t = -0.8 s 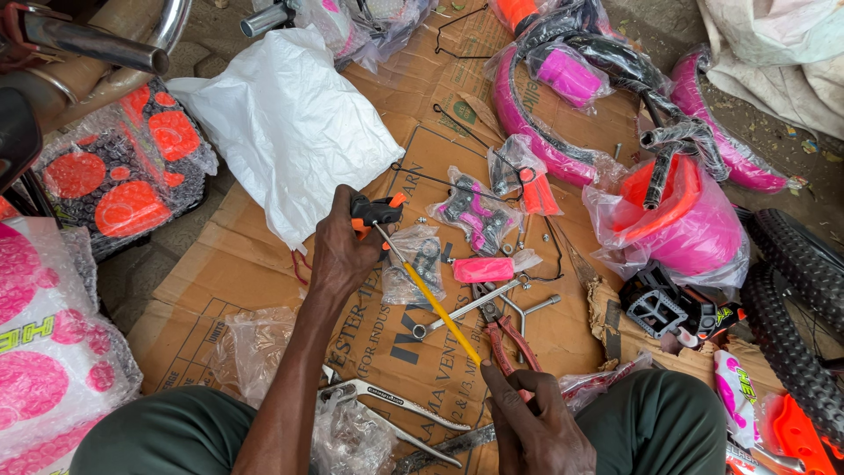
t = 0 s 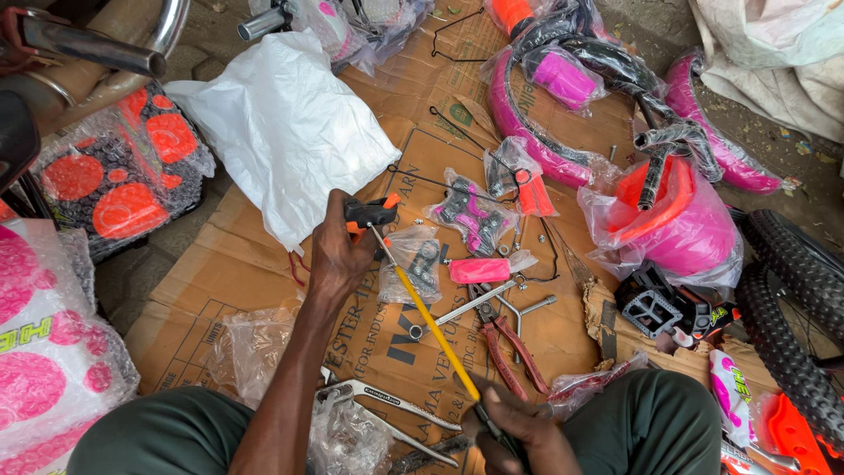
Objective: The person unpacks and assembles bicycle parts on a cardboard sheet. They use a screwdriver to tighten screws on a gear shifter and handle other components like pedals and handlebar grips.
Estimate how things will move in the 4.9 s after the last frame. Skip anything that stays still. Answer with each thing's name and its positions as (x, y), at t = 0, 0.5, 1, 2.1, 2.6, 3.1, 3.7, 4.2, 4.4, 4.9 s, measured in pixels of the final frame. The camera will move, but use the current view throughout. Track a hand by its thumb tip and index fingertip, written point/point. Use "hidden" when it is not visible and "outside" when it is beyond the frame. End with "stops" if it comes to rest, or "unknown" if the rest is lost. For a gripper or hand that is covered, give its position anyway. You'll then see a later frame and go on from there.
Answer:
yellow screwdriver with green handle: (443, 344) (444, 336) (453, 329) hidden hidden hidden (460, 334) stops
orange and black brake lever pair: (369, 215) (362, 224) (372, 217) (383, 250) (395, 250) (317, 236) (325, 253) stops
pink and black brake lever pair: (472, 216) (472, 216) (472, 216) (472, 216) (472, 216) (472, 216) (470, 209) (476, 235) (446, 248) (414, 247)
clear plastic brake lever bag: (472, 214) (472, 214) (472, 214) (472, 214) (472, 214) (472, 214) (468, 205) (476, 231) (445, 242) (413, 248)
left hand: (380, 224)/(358, 209) (386, 227)/(366, 206) (387, 228)/(367, 206) (404, 223)/(411, 210) (401, 211)/(380, 199) (335, 234)/(315, 214) (310, 216)/(262, 189) (423, 226)/(430, 241) (429, 245)/(434, 257) (415, 238)/(417, 240)
right hand: (492, 391)/(464, 381) (480, 390)/(474, 365) (500, 391)/(483, 376) (425, 271)/(412, 273) (436, 276)/(441, 266) (426, 271)/(417, 270) (467, 240)/(507, 204) (500, 252)/(490, 246) (462, 259)/(452, 254) (422, 245)/(420, 234)

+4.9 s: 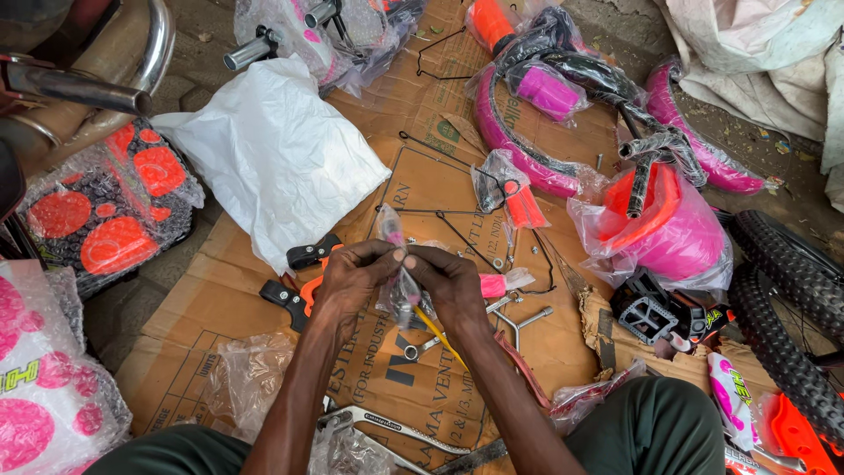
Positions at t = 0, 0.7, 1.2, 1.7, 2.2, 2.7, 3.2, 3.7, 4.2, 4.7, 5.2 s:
yellow screwdriver with green handle: (451, 351) (451, 351) (451, 351) (451, 351) (451, 351) (451, 351) (451, 351) (451, 351) (451, 351) (449, 353) (487, 316)
pink and black brake lever pair: (400, 265) (414, 275) (404, 301) (345, 235) (414, 280) (401, 288) (459, 251) (424, 250) (391, 248) (372, 254) (345, 241)
clear plastic brake lever bag: (398, 267) (413, 275) (403, 304) (382, 270) (397, 286) (411, 286) (354, 316) (388, 402) stops
left hand: (401, 256)/(403, 257) (402, 264)/(412, 262) (402, 266)/(401, 267) (316, 230)/(332, 242) (388, 237)/(401, 248) (388, 242)/(398, 247) (377, 285)/(382, 258) (438, 302)/(400, 205) (414, 259)/(416, 245) (328, 217)/(389, 225) (333, 217)/(331, 213)
right hand: (409, 262)/(406, 251) (446, 255)/(442, 243) (427, 263)/(425, 257) (441, 302)/(433, 276) (411, 280)/(417, 271) (421, 280)/(420, 266) (504, 253)/(490, 251) (454, 242)/(453, 238) (444, 293)/(442, 283) (480, 396)/(482, 374) (509, 386)/(509, 373)

